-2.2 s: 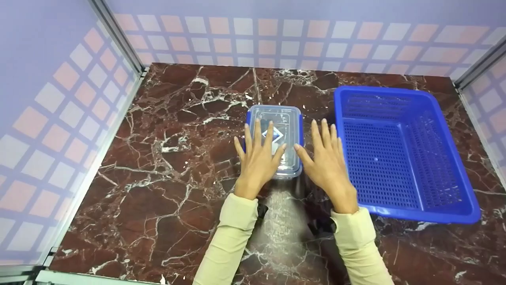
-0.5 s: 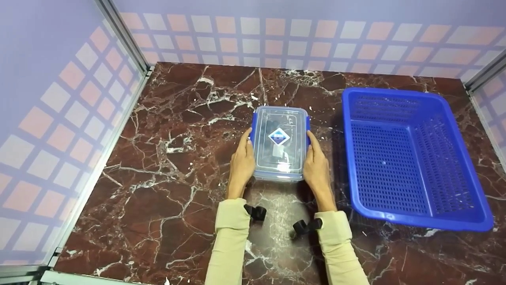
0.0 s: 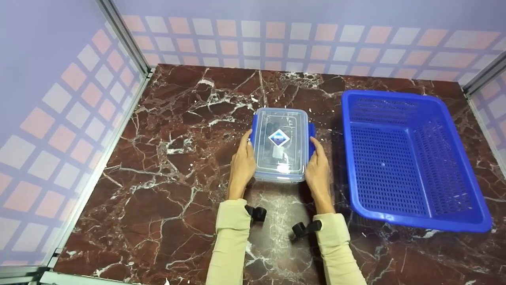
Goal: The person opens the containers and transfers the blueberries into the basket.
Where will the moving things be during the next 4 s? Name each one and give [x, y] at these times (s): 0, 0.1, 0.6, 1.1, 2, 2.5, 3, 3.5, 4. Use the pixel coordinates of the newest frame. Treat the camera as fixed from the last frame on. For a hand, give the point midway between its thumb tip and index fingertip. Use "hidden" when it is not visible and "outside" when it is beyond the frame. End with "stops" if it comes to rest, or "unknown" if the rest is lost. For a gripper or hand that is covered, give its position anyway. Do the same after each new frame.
left hand: [247, 132] [248, 132] [246, 138] [244, 146] [244, 144] [248, 138] [254, 141] stops

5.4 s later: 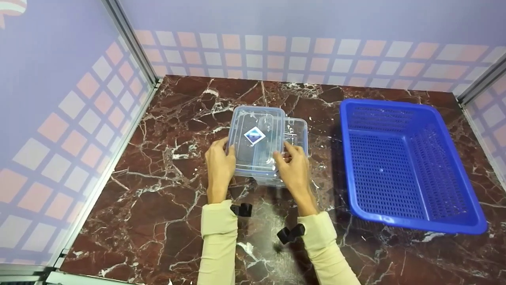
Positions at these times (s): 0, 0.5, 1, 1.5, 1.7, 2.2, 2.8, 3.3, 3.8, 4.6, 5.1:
clear plastic lid with diamond sticker: [255, 140] [241, 139] [226, 141] [214, 146] [212, 147] [211, 149] [212, 153] stops
left hand: [228, 139] [212, 139] [199, 141] [187, 146] [184, 148] [185, 152] [188, 154] stops
right hand: [277, 143] [261, 145] [246, 147] [231, 153] [227, 154] [225, 157] [224, 161] [223, 163] [223, 167] [219, 168] [210, 160]

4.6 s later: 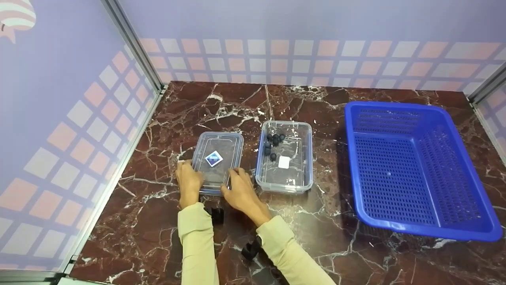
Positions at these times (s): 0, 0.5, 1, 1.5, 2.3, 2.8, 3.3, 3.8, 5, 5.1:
dark blueberry: [273, 157] [273, 157] [273, 157] hidden hidden [273, 155] [274, 156] [273, 156] [280, 136] [283, 133]
left hand: [194, 164] [193, 162] [213, 147] [255, 153] stops
right hand: [223, 173] [214, 166] [234, 150] [262, 142] [269, 145] [269, 150] [270, 152] [270, 153] [279, 132] [282, 130]

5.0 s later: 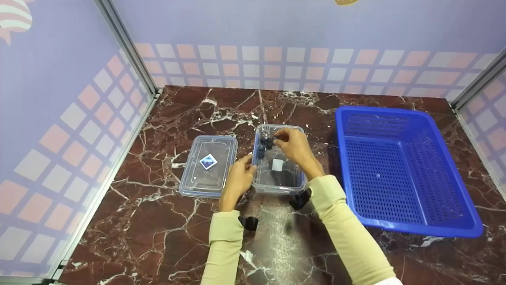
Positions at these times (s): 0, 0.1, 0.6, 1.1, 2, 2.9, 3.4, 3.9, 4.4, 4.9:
dark blueberry: [274, 139] [277, 136] [299, 121] [324, 113] [351, 118] [354, 147] stops
right hand: [272, 135] [275, 133] [296, 119] [320, 111] [349, 114] [350, 142] [351, 146] [351, 115] [296, 108] [267, 141]

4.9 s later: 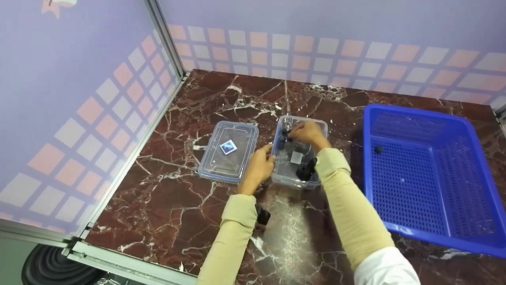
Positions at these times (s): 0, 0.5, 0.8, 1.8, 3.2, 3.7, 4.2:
dark blueberry: [281, 145] [281, 146] [281, 146] [295, 131] [385, 110] [393, 139] [386, 150]
right hand: [288, 132] [282, 143] [280, 144] [295, 127] [379, 106] [391, 135] [386, 146]

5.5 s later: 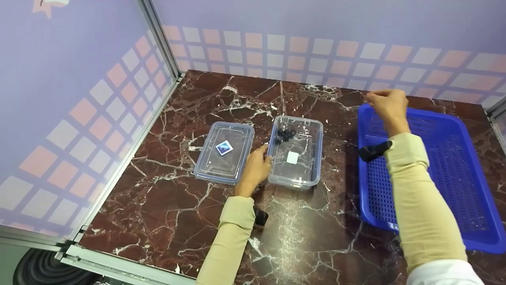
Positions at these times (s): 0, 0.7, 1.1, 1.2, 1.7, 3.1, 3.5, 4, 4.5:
dark blueberry: [278, 140] [278, 140] [278, 140] [278, 140] [279, 141] [283, 139] [290, 130] [310, 116] [341, 105]
right hand: [363, 93] [308, 111] [291, 127] [287, 130] [279, 139] [281, 136] [289, 125] [310, 112] [341, 101]

